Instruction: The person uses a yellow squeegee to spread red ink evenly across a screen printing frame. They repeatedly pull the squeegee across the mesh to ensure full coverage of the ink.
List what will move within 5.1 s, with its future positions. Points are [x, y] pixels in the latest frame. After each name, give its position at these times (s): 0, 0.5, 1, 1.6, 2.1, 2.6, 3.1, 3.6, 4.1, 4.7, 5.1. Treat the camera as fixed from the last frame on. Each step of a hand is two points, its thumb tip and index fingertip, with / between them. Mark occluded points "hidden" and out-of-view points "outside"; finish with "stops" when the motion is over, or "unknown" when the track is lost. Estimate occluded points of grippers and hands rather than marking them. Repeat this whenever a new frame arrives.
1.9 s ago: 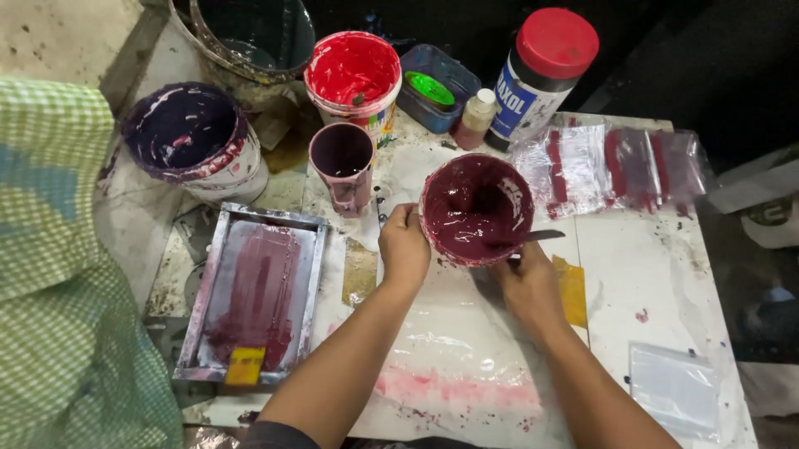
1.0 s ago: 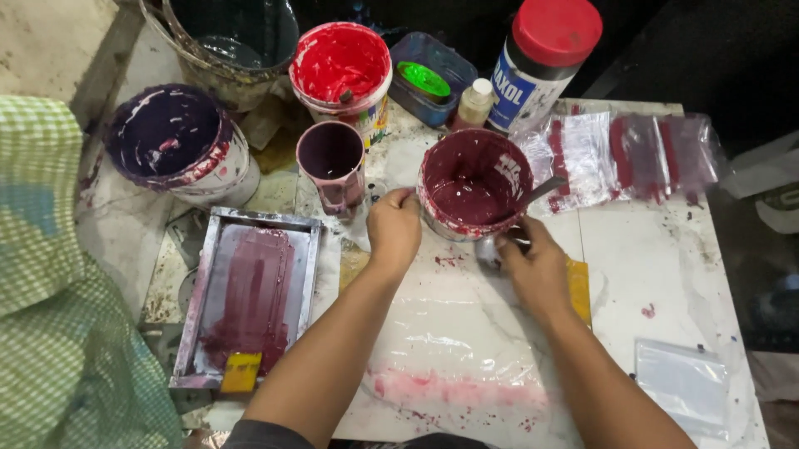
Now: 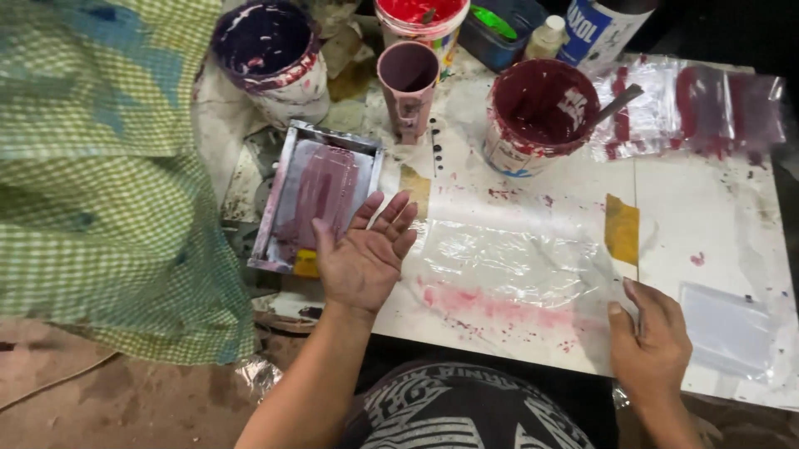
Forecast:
metal screen printing frame: [318, 203] [318, 203] [318, 203] [318, 203] [322, 200] [322, 200] [368, 230] [494, 260] [540, 257] [555, 267] [557, 266]
left hand: [312, 216]/[380, 197] [414, 244]/[419, 244] [420, 270]/[415, 260] [283, 225]/[257, 223] [287, 222]/[264, 217] [277, 222]/[269, 226] [324, 262]/[308, 265] [444, 279]/[431, 282] [489, 277]/[475, 278] [501, 288]/[489, 291] [503, 291]/[492, 292]
right hand: [619, 306]/[631, 284] [611, 309]/[621, 288] [612, 310]/[622, 289] [558, 316]/[565, 290] [382, 272]/[375, 253] [352, 252]/[352, 239] [416, 282]/[422, 271] [539, 320]/[550, 306] [635, 307]/[634, 289] [632, 313]/[631, 293] [635, 318]/[633, 301]

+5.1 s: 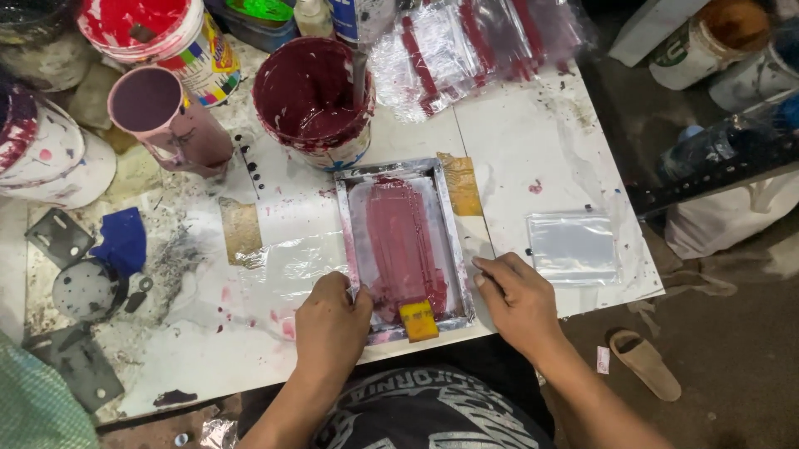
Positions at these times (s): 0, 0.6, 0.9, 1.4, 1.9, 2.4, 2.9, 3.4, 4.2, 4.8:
metal screen printing frame: [403, 249] [405, 252] [417, 248] [441, 246] [424, 253] [384, 269] [384, 266] [364, 266] [391, 262] [402, 259]
left hand: [359, 294]/[349, 301] [365, 295]/[350, 299] [377, 294]/[362, 301] [250, 287]/[223, 291] [253, 293]/[244, 298] [351, 301]/[338, 301] [349, 300]/[328, 292] [320, 304]/[307, 299] [344, 294]/[331, 284] [356, 289]/[342, 278]
right hand: [480, 277]/[475, 260] [460, 300]/[470, 286] [473, 287]/[485, 272] [490, 283]/[504, 271] [480, 291]/[489, 276] [452, 299]/[457, 291] [451, 297]/[456, 290] [481, 272]/[457, 255] [474, 269]/[456, 253] [484, 266]/[464, 249]

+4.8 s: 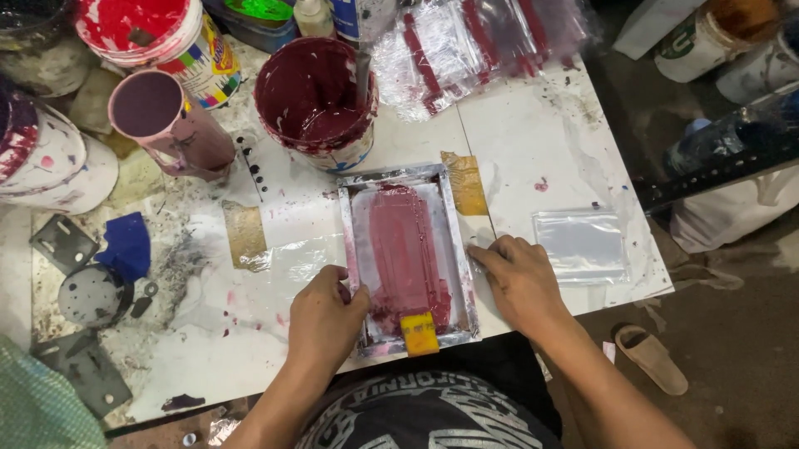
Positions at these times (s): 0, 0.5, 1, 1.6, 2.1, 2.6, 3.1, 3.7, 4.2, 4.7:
metal screen printing frame: [407, 258] [400, 260] [413, 264] [401, 271] [407, 265] [407, 265] [409, 263] [410, 260] [396, 261] [379, 271]
left hand: [362, 290]/[347, 279] [352, 298]/[337, 286] [369, 304]/[356, 305] [306, 299]/[278, 266] [325, 303]/[304, 266] [326, 303]/[304, 269] [324, 302]/[303, 269] [347, 292]/[342, 282] [354, 293]/[338, 289] [335, 300]/[321, 296]
right hand: [490, 264]/[470, 248] [503, 267]/[493, 257] [471, 291]/[487, 275] [457, 294]/[472, 292] [467, 286]/[479, 282] [462, 285]/[476, 285] [462, 283]/[475, 282] [470, 283]/[482, 281] [453, 289]/[465, 277] [459, 257]/[450, 243]

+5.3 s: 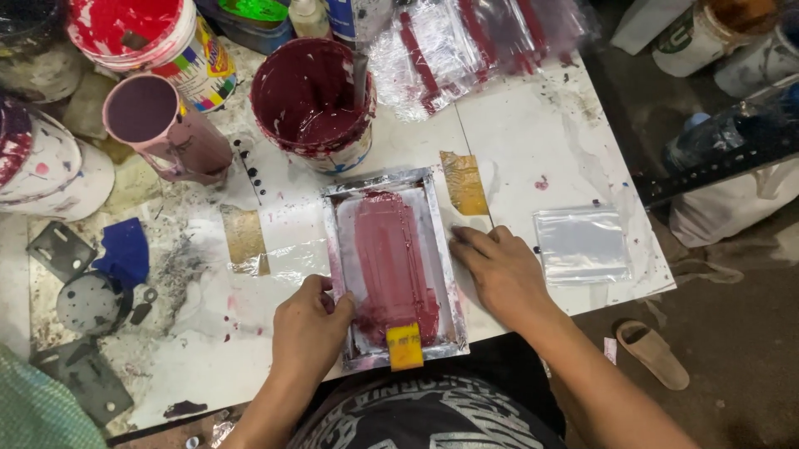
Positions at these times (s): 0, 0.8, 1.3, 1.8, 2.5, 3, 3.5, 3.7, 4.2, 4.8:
metal screen printing frame: [393, 266] [403, 265] stops
left hand: [346, 296]/[334, 293] [359, 293]/[346, 296] [363, 293]/[351, 298] [363, 295]/[350, 298] [369, 290]/[350, 289] [366, 287]/[349, 289] [368, 290]/[351, 290] [366, 290]/[350, 288] [361, 290]/[350, 289] [330, 305]/[324, 285]
right hand: [469, 254]/[453, 239] [464, 263]/[457, 243] [465, 259]/[458, 237] [464, 303]/[477, 283] stops

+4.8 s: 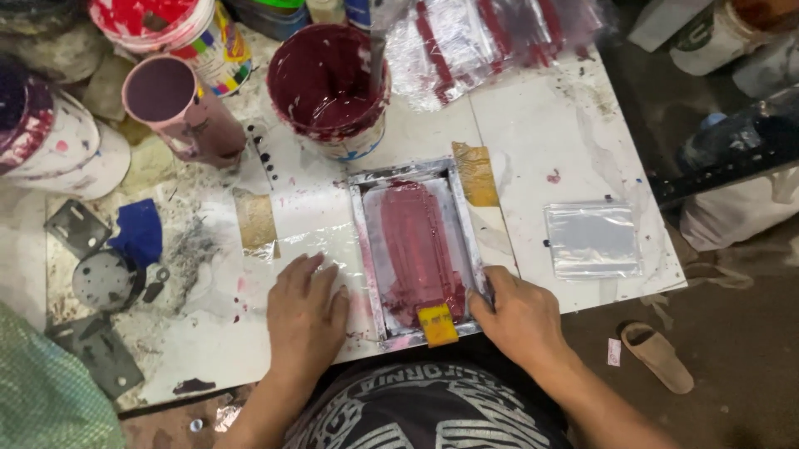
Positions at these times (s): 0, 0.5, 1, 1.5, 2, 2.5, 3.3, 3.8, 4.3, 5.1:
left hand: [339, 289]/[334, 270] [341, 306]/[332, 282] [321, 313]/[287, 293] [372, 308]/[350, 271] [381, 293]/[361, 285] stops
right hand: [475, 293]/[486, 274] [530, 275]/[526, 262] [517, 285]/[518, 270] [489, 323]/[497, 289] [478, 304]/[487, 286] [476, 301]/[482, 284] [479, 298]/[483, 282] [480, 295]/[482, 277] [510, 271]/[486, 258] [522, 288]/[486, 253]

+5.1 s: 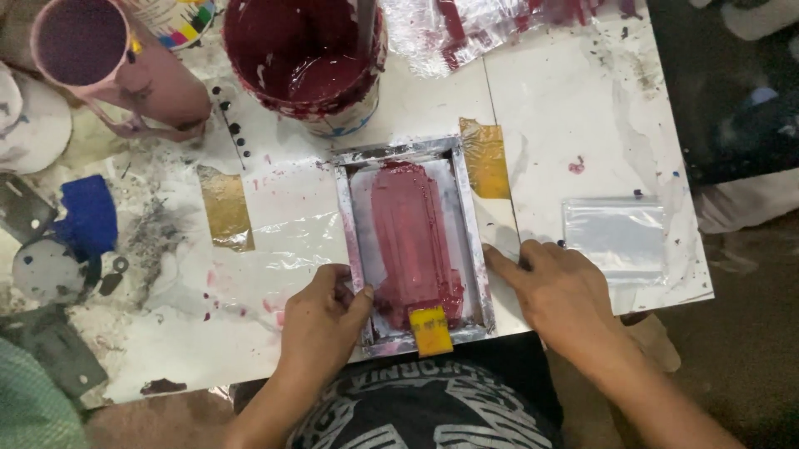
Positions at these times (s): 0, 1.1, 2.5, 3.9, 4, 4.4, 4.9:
metal screen printing frame: [412, 244] [411, 243] [407, 247] [412, 242] [411, 243] [408, 243] [398, 259]
left hand: [366, 292]/[349, 278] [366, 289]/[348, 276] [398, 338]/[354, 241] [237, 297]/[218, 270] [255, 301]/[231, 264] [372, 349]/[358, 304] [363, 325]/[348, 271]
right hand: [528, 290]/[491, 251] [524, 278]/[490, 249] [486, 330]/[480, 303] [499, 327]/[481, 302] [496, 327]/[481, 303] [490, 326]/[477, 302] [447, 225]/[453, 167]

